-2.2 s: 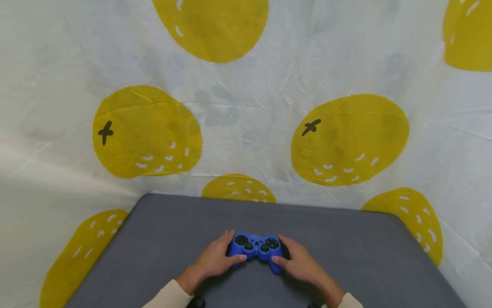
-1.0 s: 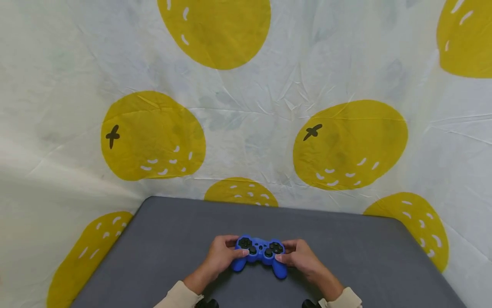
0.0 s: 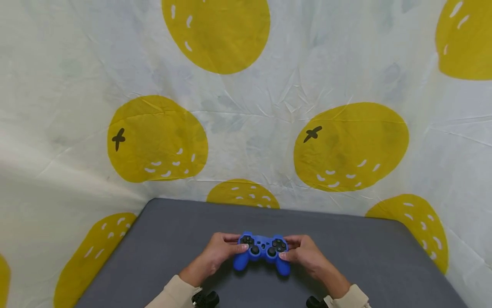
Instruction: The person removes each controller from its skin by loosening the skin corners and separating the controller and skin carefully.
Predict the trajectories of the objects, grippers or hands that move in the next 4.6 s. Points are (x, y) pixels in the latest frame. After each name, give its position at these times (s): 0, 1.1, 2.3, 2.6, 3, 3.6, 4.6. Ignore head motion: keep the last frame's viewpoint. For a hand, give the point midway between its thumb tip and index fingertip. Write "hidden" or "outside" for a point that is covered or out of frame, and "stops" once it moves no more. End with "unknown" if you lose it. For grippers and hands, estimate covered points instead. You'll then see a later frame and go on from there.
black game controller in blue silicone skin: (263, 248) (263, 243) (264, 238) (264, 237) (265, 237) (263, 237) (262, 240)
left hand: (250, 244) (251, 238) (251, 233) (251, 233) (251, 231) (250, 232) (249, 237)
right hand: (285, 251) (288, 246) (289, 241) (289, 240) (290, 240) (288, 240) (286, 241)

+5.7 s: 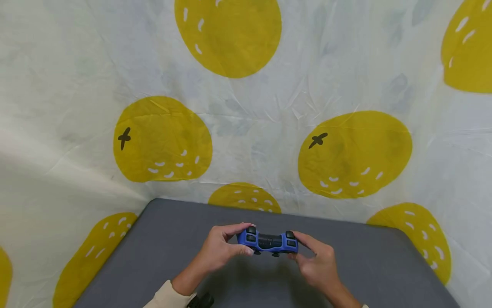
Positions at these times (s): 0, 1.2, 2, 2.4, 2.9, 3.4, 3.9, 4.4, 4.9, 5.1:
left hand: (258, 238) (259, 234) (262, 238) (262, 244) (265, 247) (266, 244) (266, 246) (267, 252) (267, 248) (266, 247)
right hand: (294, 246) (289, 240) (291, 241) (292, 246) (296, 250) (297, 248) (294, 249) (298, 256) (298, 252) (296, 251)

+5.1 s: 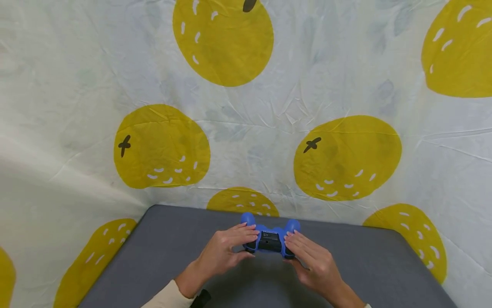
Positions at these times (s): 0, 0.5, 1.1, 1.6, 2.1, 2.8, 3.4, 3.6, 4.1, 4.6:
black game controller in blue silicone skin: (269, 240) (268, 240) (267, 239) (266, 241) (266, 241) (264, 243) (263, 244) stops
right hand: (290, 253) (287, 252) (285, 251) (285, 252) (283, 253) (281, 254) (282, 257) stops

